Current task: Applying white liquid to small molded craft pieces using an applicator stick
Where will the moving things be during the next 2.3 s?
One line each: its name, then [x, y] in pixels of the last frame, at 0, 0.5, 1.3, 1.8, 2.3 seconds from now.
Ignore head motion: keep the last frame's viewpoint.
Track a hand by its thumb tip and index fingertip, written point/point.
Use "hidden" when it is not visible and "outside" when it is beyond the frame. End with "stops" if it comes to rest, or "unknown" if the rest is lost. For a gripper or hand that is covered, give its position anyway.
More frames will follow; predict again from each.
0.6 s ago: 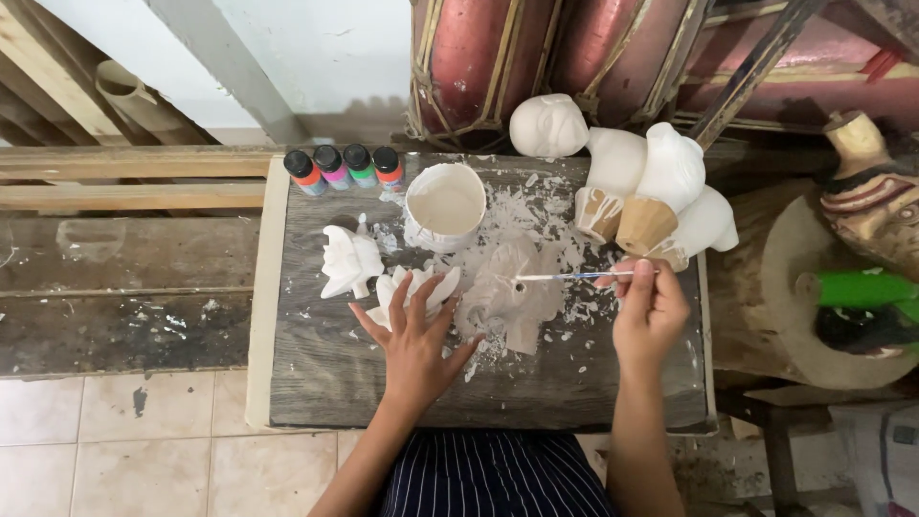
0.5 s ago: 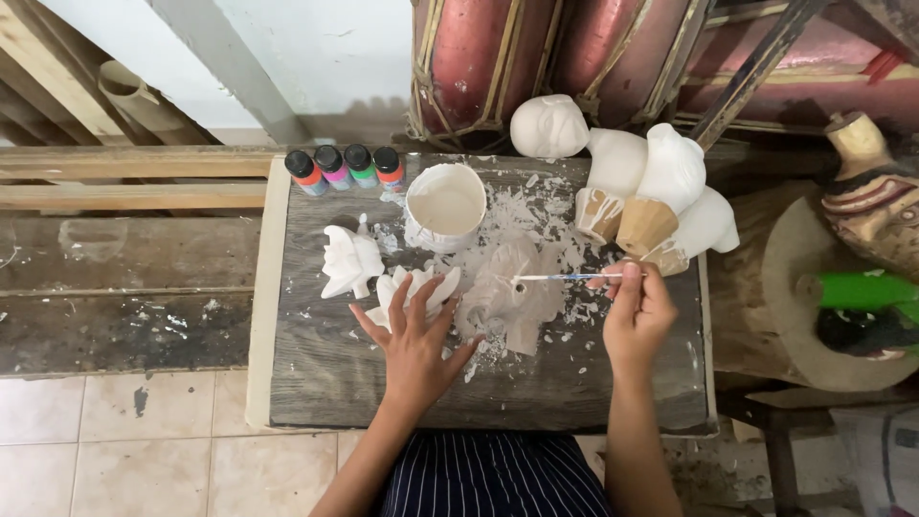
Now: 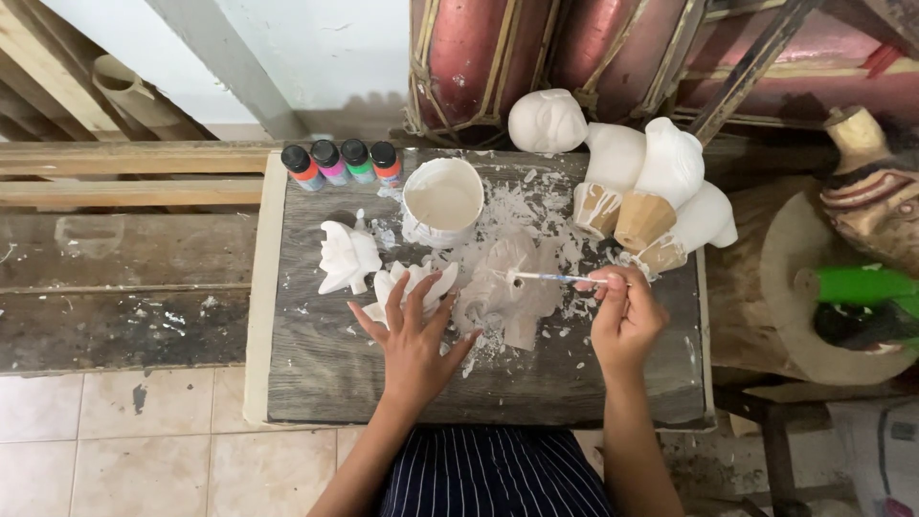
thin white and blue applicator brush: [569, 279] [565, 285] [566, 274] [554, 310] [577, 277]
right hand: [615, 269]/[589, 280] [613, 279]/[587, 287] [620, 269]/[593, 275] [593, 317]/[571, 318] [638, 271]/[608, 284]

